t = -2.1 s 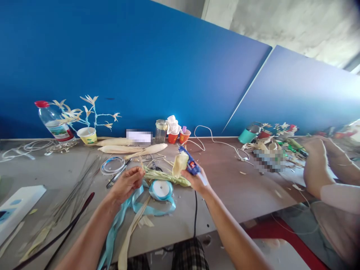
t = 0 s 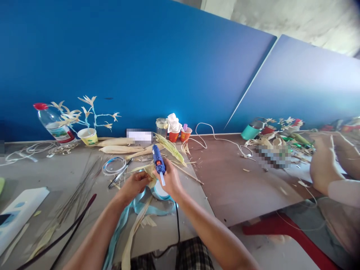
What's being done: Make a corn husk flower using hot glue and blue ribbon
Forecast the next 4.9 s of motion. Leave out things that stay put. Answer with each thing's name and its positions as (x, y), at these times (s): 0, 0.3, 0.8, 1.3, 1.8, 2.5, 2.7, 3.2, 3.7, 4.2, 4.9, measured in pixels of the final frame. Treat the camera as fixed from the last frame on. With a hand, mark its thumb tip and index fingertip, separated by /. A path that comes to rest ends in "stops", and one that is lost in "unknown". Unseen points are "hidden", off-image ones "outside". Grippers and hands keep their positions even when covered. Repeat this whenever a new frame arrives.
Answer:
blue hot glue gun: (159, 160) (161, 159) (176, 147) (168, 163) (163, 172) stops
wire stem with corn husk bud: hidden hidden (151, 168) (143, 163) (138, 161) (139, 162) (140, 162) (141, 162) (139, 161) stops
left hand: (154, 178)/(149, 183) (154, 178)/(148, 182) (153, 178)/(150, 181) (146, 172)/(145, 177) (142, 169)/(139, 174) (143, 169)/(139, 175) (143, 169)/(140, 175) (144, 169)/(141, 175) (142, 168)/(139, 174) stops
right hand: (156, 171)/(157, 166) (157, 170)/(158, 166) (171, 155)/(172, 152) (162, 172)/(161, 170) (160, 185)/(160, 182) stops

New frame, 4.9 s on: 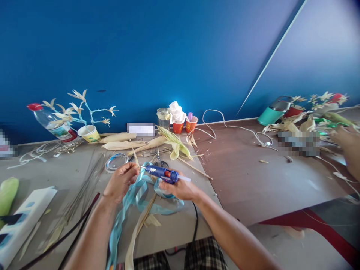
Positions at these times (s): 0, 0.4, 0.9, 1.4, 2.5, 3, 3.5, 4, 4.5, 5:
blue hot glue gun: (163, 174) (178, 157) (184, 148) (182, 153) stops
wire stem with corn husk bud: (136, 158) (138, 159) (143, 160) (147, 163) (158, 169) (158, 168) (162, 166) (160, 169) stops
left hand: (140, 166)/(137, 172) (142, 168)/(139, 172) (146, 169)/(144, 174) (149, 171)/(146, 177) (155, 174)/(156, 179) (156, 173)/(155, 180) (153, 177)/(156, 165) (156, 177)/(159, 172) stops
right hand: (161, 184)/(163, 181) (173, 164)/(175, 159) (185, 157)/(188, 146) (168, 162)/(164, 160) (158, 170)/(159, 173) (157, 171)/(158, 174) (162, 165)/(164, 168) stops

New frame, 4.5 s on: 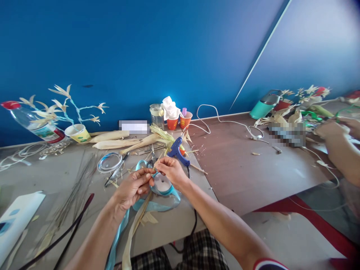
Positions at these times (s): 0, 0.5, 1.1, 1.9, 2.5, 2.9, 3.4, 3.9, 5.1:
wire stem with corn husk bud: (155, 167) (155, 168) (153, 163) (152, 164) (154, 165) (152, 165) (154, 164) (155, 165) (137, 158)
left hand: (153, 175)/(154, 173) (153, 175)/(153, 172) (151, 173)/(151, 171) (150, 172)/(151, 171) (154, 172)/(152, 176) (151, 171)/(151, 174) (153, 172)/(152, 176) (151, 172)/(152, 174) (138, 166)/(136, 170)
right hand: (155, 164)/(157, 167) (155, 164)/(158, 168) (156, 165)/(155, 167) (151, 170)/(153, 168) (151, 170)/(153, 171) (150, 175)/(149, 169) (152, 170)/(155, 171) (154, 171)/(154, 173) (168, 157)/(167, 167)

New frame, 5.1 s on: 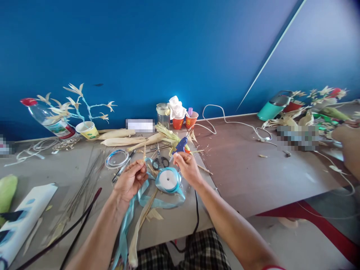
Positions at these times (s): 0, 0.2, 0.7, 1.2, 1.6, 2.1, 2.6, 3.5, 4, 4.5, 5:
wire stem with corn husk bud: (145, 155) (144, 155) (146, 155) (148, 156) (146, 155) (148, 155) (146, 155) (153, 157) (159, 160) (161, 161) (156, 159)
left hand: (145, 163)/(143, 166) (144, 163)/(142, 166) (146, 164)/(144, 167) (148, 164)/(145, 167) (148, 163)/(147, 166) (150, 164)/(147, 168) (148, 165)/(145, 168) (153, 167)/(151, 171) (159, 168)/(157, 174) (160, 171)/(159, 174) (155, 167)/(153, 171)
right hand: (174, 155)/(174, 165) (172, 159)/(171, 159) (176, 153)/(177, 169) (174, 158)/(171, 157) (172, 157)/(168, 159) (170, 159)/(166, 162) (175, 157)/(170, 156) (167, 162)/(163, 161) (159, 168)/(158, 168) (159, 169)/(161, 171) (160, 172)/(159, 159)

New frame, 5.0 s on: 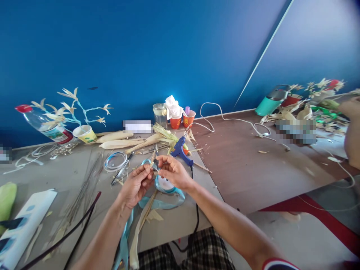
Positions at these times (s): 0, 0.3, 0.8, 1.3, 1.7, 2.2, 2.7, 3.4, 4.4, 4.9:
wire stem with corn husk bud: (153, 160) (150, 157) (150, 158) (150, 158) (143, 156) (134, 156) (134, 155) (134, 155) (119, 159) (113, 159)
left hand: (152, 169)/(151, 173) (151, 168)/(149, 172) (151, 167)/(151, 171) (150, 167)/(151, 169) (145, 166)/(145, 165) (136, 164)/(136, 162) (136, 163)/(135, 163) (136, 163)/(135, 162) (121, 161)/(121, 159) (115, 160)/(115, 160)
right hand: (158, 173)/(157, 161) (162, 166)/(161, 166) (163, 163)/(162, 167) (165, 163)/(163, 163) (171, 159)/(171, 163) (173, 157)/(175, 161) (169, 159)/(168, 159) (169, 160)/(166, 160) (169, 158)/(174, 169) (154, 154)/(152, 147)

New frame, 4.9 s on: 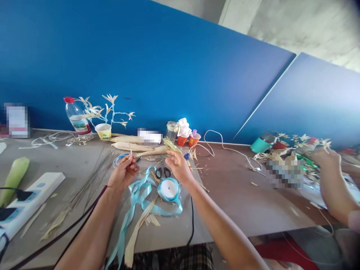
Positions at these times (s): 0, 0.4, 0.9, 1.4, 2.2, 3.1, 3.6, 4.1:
wire stem with corn husk bud: (132, 156) (133, 155) (134, 155) (135, 156) (142, 158) (156, 160) (156, 164) (149, 161)
small corn husk petal: (154, 177) (154, 177) (154, 177) (154, 177) (155, 178) (162, 171) (165, 171) (158, 163)
left hand: (134, 157)/(133, 157) (135, 158)/(135, 158) (135, 159)/(135, 159) (137, 159)/(137, 160) (143, 163)/(143, 164) (155, 170)/(154, 171) (161, 175)/(158, 174) (155, 171)/(153, 170)
right hand: (167, 160)/(166, 154) (161, 159)/(157, 158) (152, 163)/(152, 163) (156, 155)/(155, 153) (151, 176)/(154, 172) (166, 161)/(168, 165) (169, 161)/(169, 165) (161, 171)/(162, 175)

